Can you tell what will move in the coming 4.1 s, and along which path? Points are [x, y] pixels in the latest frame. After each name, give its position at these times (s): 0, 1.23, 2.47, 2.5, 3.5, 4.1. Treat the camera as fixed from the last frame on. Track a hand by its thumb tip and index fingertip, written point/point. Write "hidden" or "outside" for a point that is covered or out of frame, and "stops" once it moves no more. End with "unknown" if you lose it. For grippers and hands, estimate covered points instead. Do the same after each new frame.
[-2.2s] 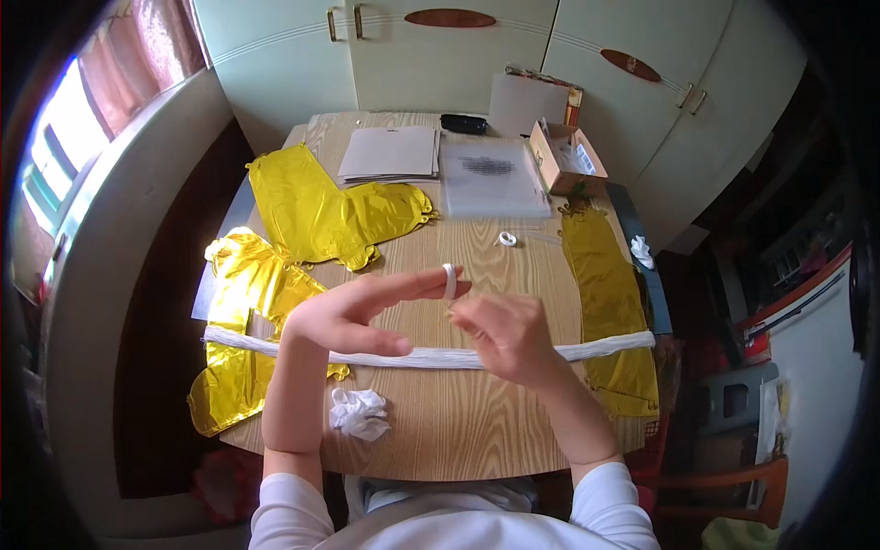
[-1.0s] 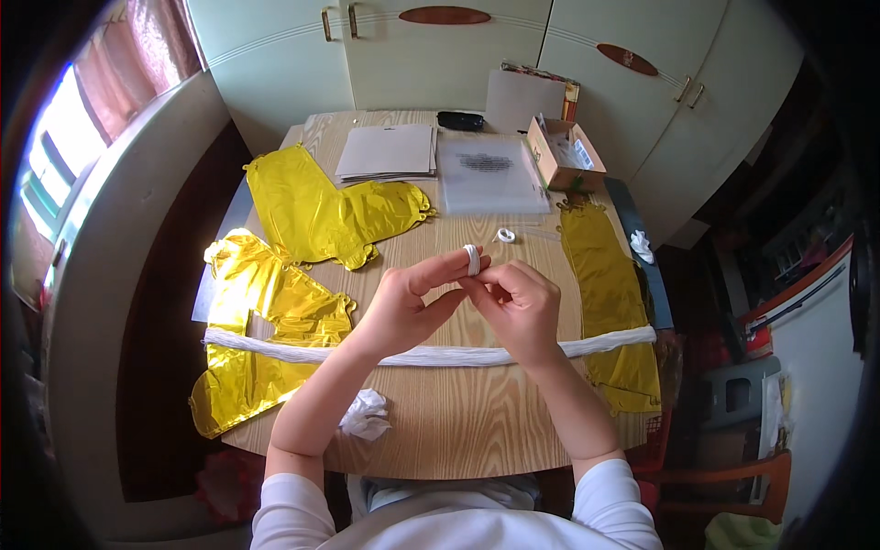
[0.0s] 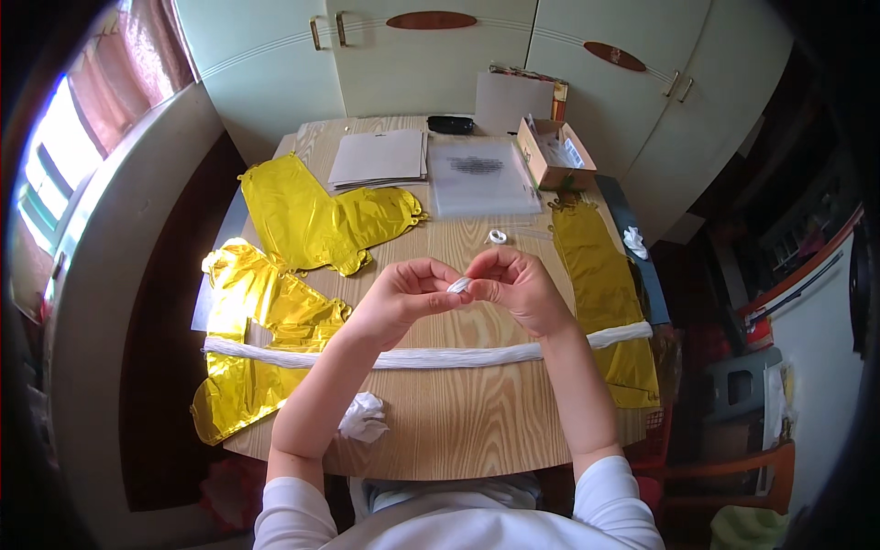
white string coil: [459, 286] hidden [484, 237] stops
left hand: [455, 296]/[461, 283] [479, 242]/[475, 237] [477, 234]/[472, 234] [478, 234]/[473, 234] [411, 344]/[412, 336] [427, 347]/[428, 342]
right hand: [473, 288]/[470, 275] [569, 217]/[566, 214] [501, 263]/[498, 235] [501, 262]/[499, 234] [443, 345]/[446, 342] [455, 352]/[456, 344]

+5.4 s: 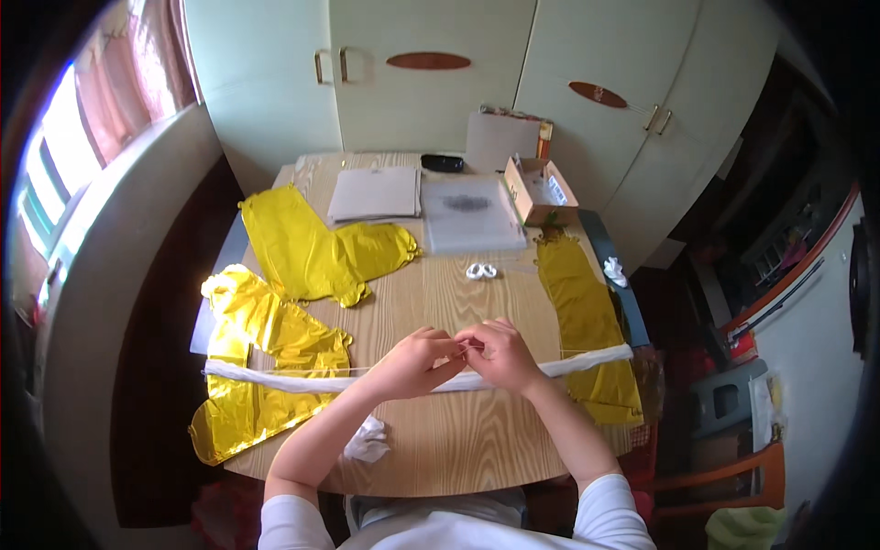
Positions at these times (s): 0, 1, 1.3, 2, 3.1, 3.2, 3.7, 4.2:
white string coil: [463, 346] [429, 319] [458, 318] [457, 332] [443, 351] [433, 346] [411, 292] [445, 361]
left hand: [460, 368]/[461, 359] [401, 291]/[418, 263] [432, 334]/[449, 310] [435, 354]/[457, 333] [425, 374]/[447, 351] [410, 366]/[441, 339] [403, 346]/[423, 312] [412, 390]/[446, 371]
right hand: [466, 347]/[461, 342] [441, 331]/[436, 339] [467, 326]/[464, 328] [469, 321]/[468, 321] [453, 334]/[463, 339] [443, 339]/[452, 339] [437, 366]/[445, 364] [462, 333]/[463, 334]

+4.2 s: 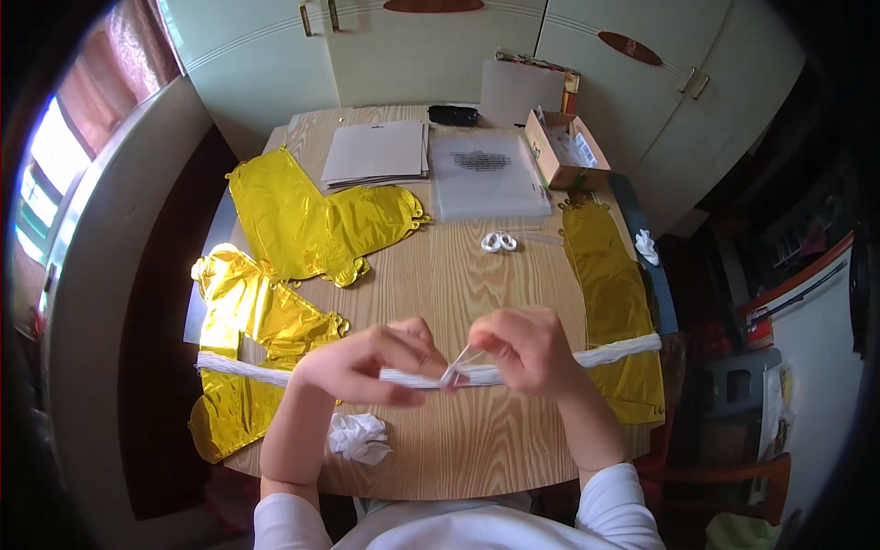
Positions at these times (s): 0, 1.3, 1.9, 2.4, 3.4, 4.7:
white string coil: [451, 374] [449, 325] [465, 352] [460, 313] [455, 331] [459, 335]
left hand: [410, 410]/[452, 386] [428, 342]/[453, 328] [441, 368]/[467, 358] [446, 342]/[461, 312] [453, 348]/[462, 348] [464, 342]/[467, 344]
right hand: [473, 340]/[475, 340] [461, 373]/[465, 367] [472, 329]/[479, 326] [454, 336]/[469, 334] [467, 346]/[458, 333] [470, 349]/[472, 338]

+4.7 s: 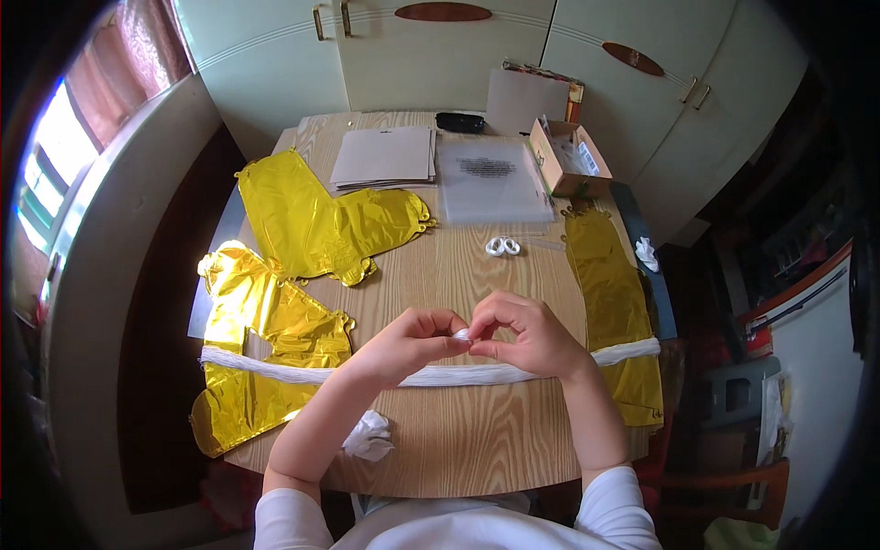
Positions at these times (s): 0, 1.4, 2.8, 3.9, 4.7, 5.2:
white string coil: [462, 335] [463, 334] [521, 245] stops
left hand: [468, 340]/[471, 342] [464, 343]/[459, 342] [455, 318]/[462, 305] [447, 312]/[454, 300] [434, 358]/[430, 357] [434, 367]/[432, 365]
right hand: [474, 347]/[476, 335] [478, 338]/[485, 332] [544, 247]/[537, 239] [559, 234]/[558, 236] [459, 364]/[458, 357] [451, 370]/[448, 363]

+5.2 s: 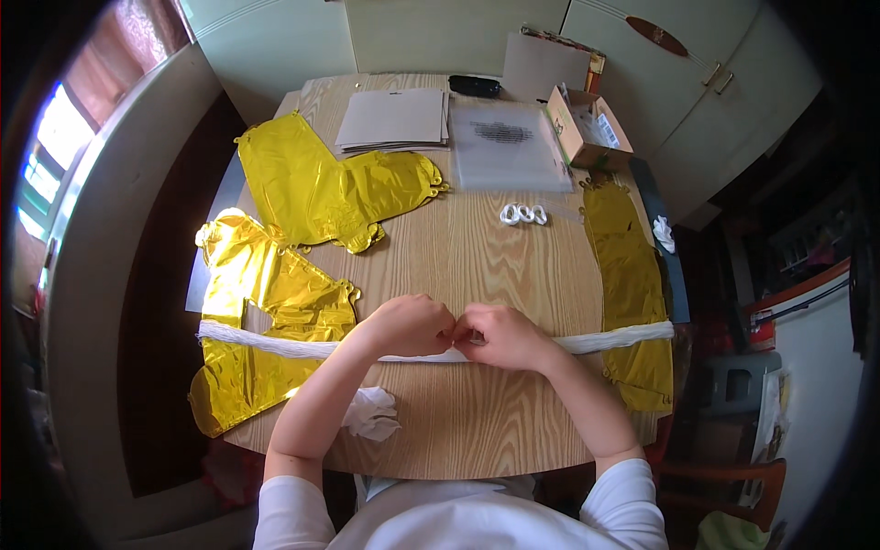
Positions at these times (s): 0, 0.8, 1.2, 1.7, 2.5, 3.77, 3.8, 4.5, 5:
white string coil: hidden [485, 328] [473, 297] [453, 248] [484, 319] [476, 277] [483, 308] [457, 340] [482, 282]
left hand: [444, 342]/[441, 339] [473, 335]/[472, 330] [496, 334]/[494, 329] [418, 238]/[426, 215] [451, 340]/[490, 312] [455, 310]/[477, 297] [456, 312]/[475, 301] [441, 350]/[466, 342] [462, 302]/[472, 295]
right hand: [462, 345]/[460, 337] [481, 365]/[479, 346] [483, 375]/[456, 338] [491, 316]/[489, 331] [493, 306]/[494, 306] [495, 323]/[499, 325] [502, 321]/[506, 323] [490, 305]/[496, 305] [477, 348]/[485, 343]

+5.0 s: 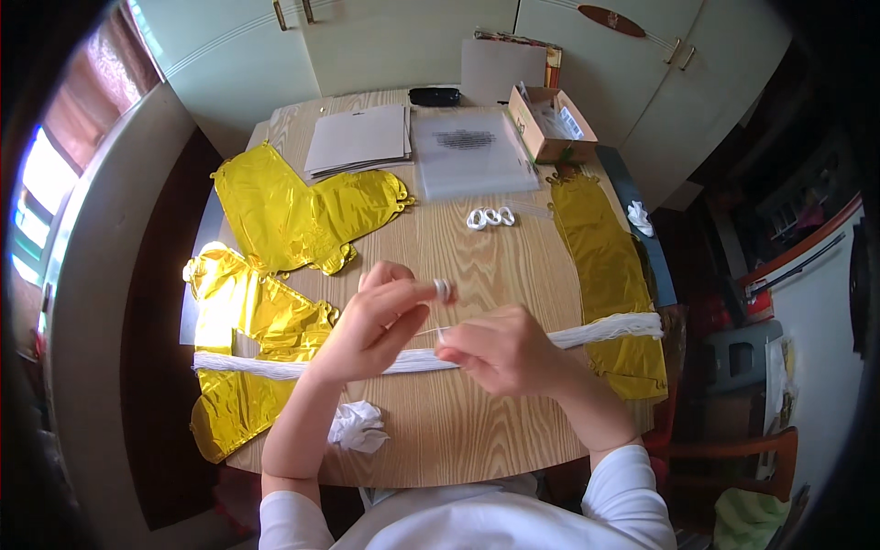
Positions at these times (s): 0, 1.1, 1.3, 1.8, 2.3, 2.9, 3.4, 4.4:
white string coil: [441, 290] [434, 292] [451, 321] [457, 318] [442, 300] [439, 292] [452, 317] [456, 315]
left hand: [425, 311]/[435, 303] [426, 308]/[445, 293] [439, 333]/[454, 322] [445, 328]/[466, 326] [430, 313]/[452, 299] [423, 319]/[448, 296] [448, 334]/[458, 328] [447, 326]/[461, 319]
right hand: [442, 354]/[450, 348] [443, 327]/[448, 319] [462, 310]/[468, 306] [464, 288]/[474, 284] [455, 294]/[462, 289] [447, 312]/[446, 301] [457, 306]/[457, 299] [467, 320]/[450, 301]

